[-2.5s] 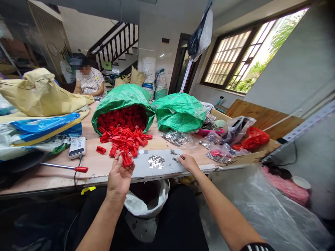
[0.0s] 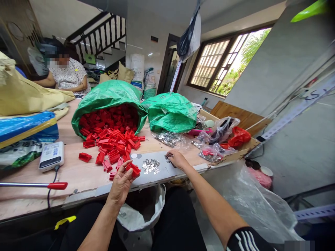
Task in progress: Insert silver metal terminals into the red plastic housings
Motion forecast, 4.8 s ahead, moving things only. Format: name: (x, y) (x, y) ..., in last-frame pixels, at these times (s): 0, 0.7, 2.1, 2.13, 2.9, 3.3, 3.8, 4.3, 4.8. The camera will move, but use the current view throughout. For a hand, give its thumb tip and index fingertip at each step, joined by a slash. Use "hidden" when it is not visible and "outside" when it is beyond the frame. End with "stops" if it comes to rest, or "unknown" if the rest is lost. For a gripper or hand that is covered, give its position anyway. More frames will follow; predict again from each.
right hand: (171, 158)/(166, 156) (175, 157)/(173, 157) (183, 152)/(182, 150) (187, 151)/(186, 150) (224, 146)/(226, 146) (216, 146)/(214, 145) (174, 163)/(169, 162) (171, 158)/(169, 159) (167, 160)/(164, 160)

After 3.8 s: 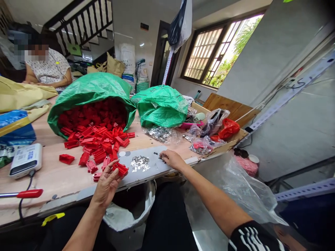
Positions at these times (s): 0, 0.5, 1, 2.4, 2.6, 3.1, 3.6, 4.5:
right hand: (164, 158)/(160, 157) (161, 153)/(160, 154) (157, 155)/(155, 155) (165, 152)/(163, 153) (167, 154)/(165, 154) (163, 150)/(162, 150) (162, 147)/(160, 147) (157, 152)/(157, 152)

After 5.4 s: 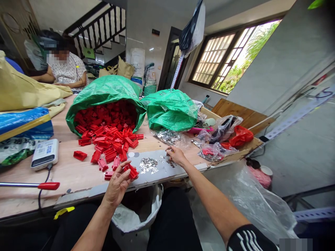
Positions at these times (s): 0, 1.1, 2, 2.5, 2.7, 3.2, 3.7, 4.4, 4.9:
red plastic housing: (131, 171) (132, 177) (150, 169) (153, 171) (153, 171) (155, 182) stops
left hand: (129, 169)/(128, 159) (136, 166)/(136, 160) (158, 164)/(158, 169) (157, 168)/(158, 172) (157, 169)/(158, 174) (161, 168)/(157, 173) (160, 167)/(156, 171) (160, 168)/(159, 170) (162, 170)/(159, 169)
right hand: (167, 151)/(166, 151) (164, 150)/(164, 151) (159, 160)/(158, 163) (159, 164)/(159, 167) (162, 162)/(162, 165) (169, 166)/(165, 163) (172, 166)/(168, 164) (161, 170)/(159, 168) (162, 168)/(160, 168)

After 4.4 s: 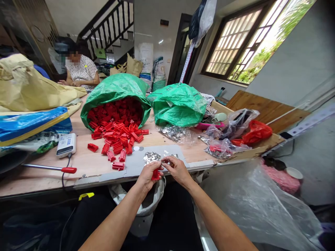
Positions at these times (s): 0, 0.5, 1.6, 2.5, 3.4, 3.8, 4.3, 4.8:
red plastic housing: (155, 175) (155, 174) (157, 175) (156, 176) (151, 196) (142, 222) (139, 222) (139, 223)
left hand: (162, 161)/(161, 163) (163, 163)/(161, 163) (163, 166)/(161, 171) (162, 163)/(158, 168) (157, 180)/(158, 184) (151, 203)/(151, 209) stops
right hand: (163, 164)/(161, 161) (164, 162)/(163, 162) (164, 168)/(167, 171) (170, 162)/(168, 161) (170, 155)/(169, 154) (176, 155)/(174, 155) (179, 151)/(177, 151) (180, 155)/(178, 155)

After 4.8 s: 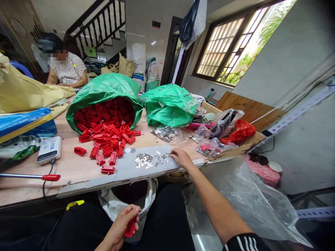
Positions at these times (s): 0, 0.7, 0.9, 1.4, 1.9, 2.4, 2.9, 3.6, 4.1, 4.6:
red plastic housing: (130, 227) (129, 228) (129, 227) (129, 227) (129, 227) (129, 226) (128, 227) (135, 213) (131, 207) (132, 202)
small silver metal terminal: hidden hidden hidden hidden hidden hidden hidden (168, 161) (170, 158) (152, 184)
left hand: (140, 206)/(141, 212) (139, 206)/(139, 211) (139, 206)/(139, 211) (138, 206)/(139, 211) (139, 206)/(139, 211) (138, 206)/(139, 211) (138, 206)/(139, 210) (136, 204)/(139, 196) (125, 192)/(135, 190) (135, 203)/(132, 189)
right hand: (171, 155)/(171, 155) (171, 161)/(167, 161) (172, 159)/(168, 159) (168, 162)/(167, 163) (169, 164)/(167, 164) (169, 160)/(170, 161) (170, 161)/(168, 161) (170, 163)/(168, 162) (170, 160)/(171, 160) (155, 186)/(154, 185)

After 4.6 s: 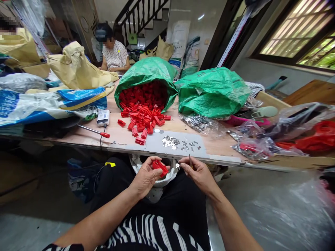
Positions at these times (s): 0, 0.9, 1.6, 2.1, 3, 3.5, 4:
red plastic housing: (160, 168) (156, 171) (157, 172) (157, 172) (157, 172) (158, 175) (160, 177)
small thin metal hand tool: (191, 162) (174, 173) (174, 172) (173, 170) (173, 170) (172, 169) (171, 173)
small silver metal terminal: (178, 162) (162, 170) (163, 171) (163, 170) (162, 172) hidden hidden
left hand: (163, 169)/(160, 160) (161, 176)/(160, 164) (158, 176)/(160, 167) (158, 175)/(160, 167) (160, 176)/(159, 165) (161, 178)/(161, 169) (164, 183)/(164, 172)
right hand: (181, 163)/(180, 164) (165, 171)/(162, 171) (164, 170)/(167, 175) (164, 169)/(165, 173) (165, 172)/(167, 175) (162, 172)/(167, 173) (165, 176)/(167, 176)

